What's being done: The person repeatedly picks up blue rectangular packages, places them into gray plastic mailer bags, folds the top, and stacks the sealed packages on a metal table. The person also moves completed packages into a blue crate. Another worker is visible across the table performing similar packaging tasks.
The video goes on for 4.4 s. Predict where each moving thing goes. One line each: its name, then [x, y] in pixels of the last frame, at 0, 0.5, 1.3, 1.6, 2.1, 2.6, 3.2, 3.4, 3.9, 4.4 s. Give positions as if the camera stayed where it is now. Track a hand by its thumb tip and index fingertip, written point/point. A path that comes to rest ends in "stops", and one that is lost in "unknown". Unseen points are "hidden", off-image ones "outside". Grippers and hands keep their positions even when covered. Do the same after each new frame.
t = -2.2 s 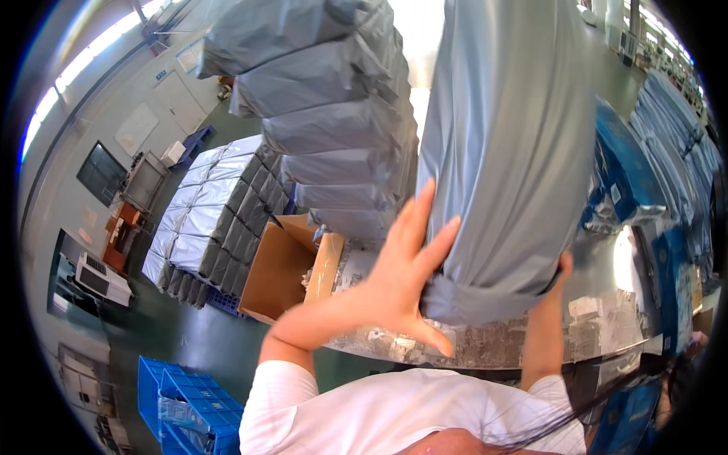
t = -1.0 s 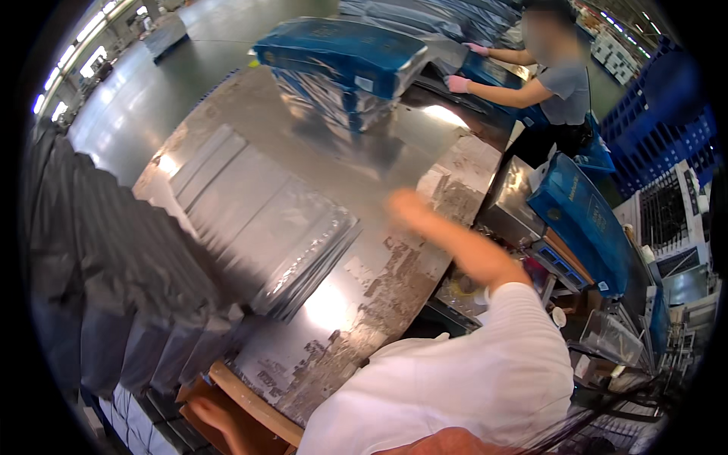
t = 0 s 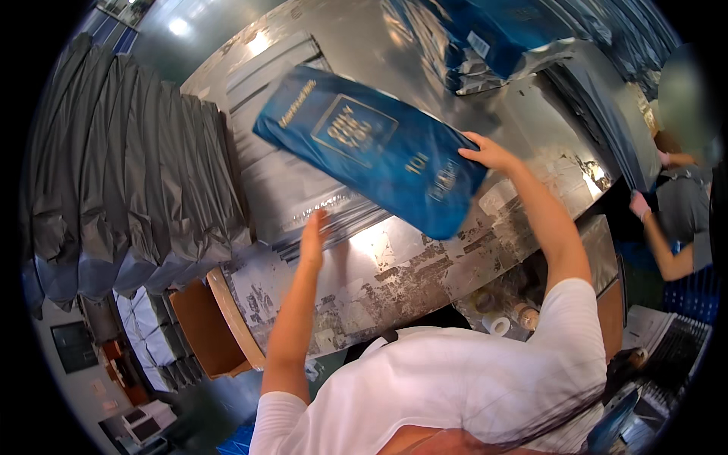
blue Manhua tissue pack: [370, 150] [315, 170] [152, 438] [153, 437] [173, 387] [223, 433] outside outside hidden hidden
left hand: [314, 215]/[321, 208] [342, 265]/[347, 262] [242, 274]/[255, 275] [238, 274]/[250, 277] [244, 271]/[259, 285] [324, 432]/[303, 432] outside outside [341, 387]/[338, 379] [359, 323]/[361, 317]
right hand: [461, 143]/[457, 132] [421, 227]/[416, 218] [368, 239]/[368, 250] [360, 249]/[357, 258] [389, 232]/[378, 232] [381, 241]/[359, 244] outside outside [364, 325]/[368, 318] [537, 117]/[531, 126]

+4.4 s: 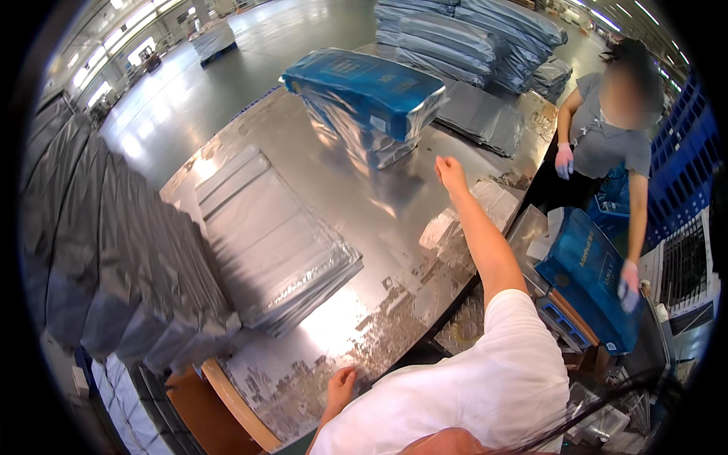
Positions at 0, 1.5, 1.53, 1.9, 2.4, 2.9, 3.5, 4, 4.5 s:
blue Manhua tissue pack: [364, 86] [357, 104] [357, 104] [349, 111] [291, 243] [309, 328] [322, 345] stops
gray plastic mailer bag: [273, 239] [273, 239] [273, 239] [273, 239] [273, 239] [273, 239] [253, 233] [264, 242] [274, 254]
left hand: [354, 374]/[354, 369] [335, 162]/[339, 165] [334, 163]/[338, 166] [316, 142]/[326, 145] [303, 331]/[280, 305] [327, 396]/[309, 380] [252, 296]/[253, 297] [251, 307]/[250, 304] [273, 330]/[275, 329]
right hand: [440, 157]/[439, 166] [416, 147]/[414, 152] [417, 148]/[414, 154] [411, 111]/[404, 116] [373, 285]/[367, 266] [373, 354]/[372, 325] [321, 252]/[320, 249] [326, 254]/[329, 253] [343, 278]/[343, 275]

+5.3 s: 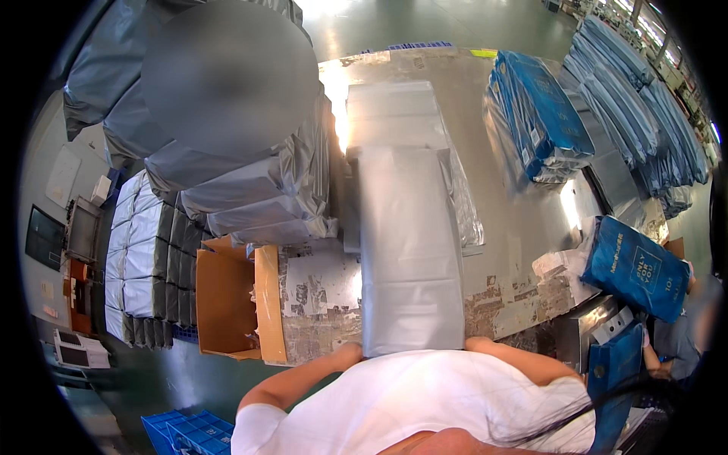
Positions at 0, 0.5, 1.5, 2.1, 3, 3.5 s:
gray plastic mailer bag: [412, 250] [411, 229] [417, 220] [416, 220] [403, 232] [403, 224]
left hand: [362, 353]/[362, 349] [390, 347]/[378, 329] [375, 339]/[378, 344] [364, 344]/[369, 348] [350, 315]/[352, 328] [370, 281]/[370, 273]
right hand: [464, 346]/[466, 343] [490, 357]/[493, 355] [417, 321]/[418, 323] [493, 385]/[494, 381] [467, 298]/[470, 308] [455, 262]/[436, 265]

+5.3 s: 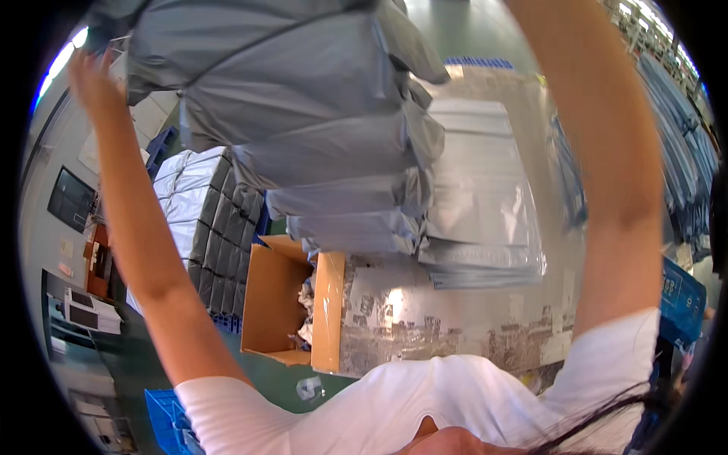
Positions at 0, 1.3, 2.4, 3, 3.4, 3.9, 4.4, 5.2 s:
stack of gray mailer packages: [313, 119] [349, 67] [352, 42] [419, 115] stops
blue Manhua tissue pack: hidden hidden hidden [640, 416] [633, 426] [634, 371] [545, 253] [575, 312]
left hand: [169, 30]/[134, 21] [354, 142]/[370, 145] [357, 91]/[361, 103] [440, 322]/[447, 313] [456, 326]/[460, 320] [459, 316]/[459, 310] [461, 272]/[463, 272] [480, 314]/[469, 285]

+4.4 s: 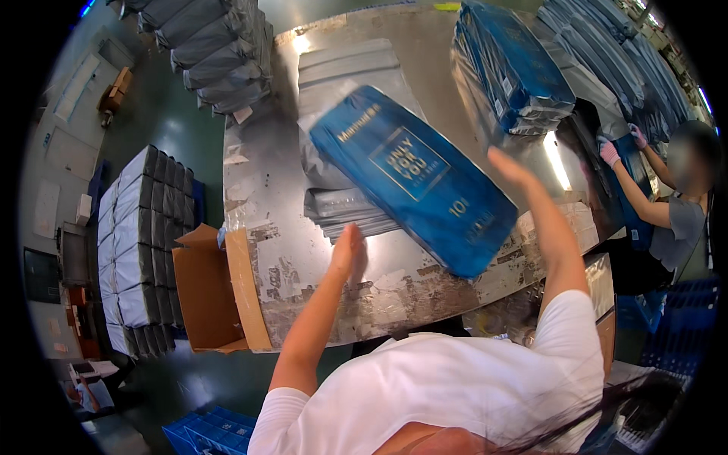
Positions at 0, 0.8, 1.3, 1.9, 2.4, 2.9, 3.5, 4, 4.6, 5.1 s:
blue Manhua tissue pack: [415, 180] [339, 264] [318, 272] [311, 263] [312, 266] [328, 236] [249, 452] outside hidden hidden
blue Manhua tissue pack: hidden hidden hidden hidden hidden hidden hidden hidden [604, 375] [622, 344]
left hand: [347, 225]/[356, 224] [322, 273]/[300, 244] [287, 258]/[292, 234] [301, 256]/[306, 254] [301, 258]/[307, 273] [316, 254]/[316, 273] outside outside [347, 376]/[347, 370] [403, 318]/[407, 315]
right hand: [491, 149]/[486, 149] [448, 253]/[458, 213] [442, 227]/[438, 227] [436, 238]/[434, 240] [433, 244]/[433, 249] [444, 215]/[411, 219] [344, 305]/[326, 305] outside [393, 319]/[393, 310] [603, 293]/[604, 281]

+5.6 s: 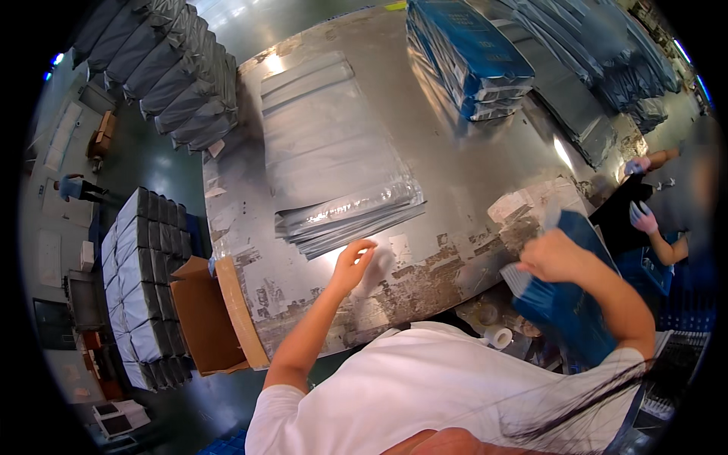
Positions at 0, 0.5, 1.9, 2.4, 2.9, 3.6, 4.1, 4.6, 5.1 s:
blue Manhua tissue pack: [569, 293] [367, 156] [265, 274] [374, 226] [440, 289] [452, 257] [394, 203] [231, 395] outside
left hand: [371, 251]/[374, 246] [330, 225]/[336, 219] [275, 254]/[287, 269] [309, 235]/[312, 262] [411, 185]/[390, 203] [396, 155]/[380, 182] [409, 290]/[385, 298] [323, 446]/[311, 447] outside
right hand: [523, 270]/[535, 265] [442, 165]/[442, 159] [406, 223]/[407, 237] [433, 240]/[426, 249] [466, 233]/[461, 239] [467, 220]/[460, 226] [425, 223]/[388, 231] [324, 275]/[305, 271] outside

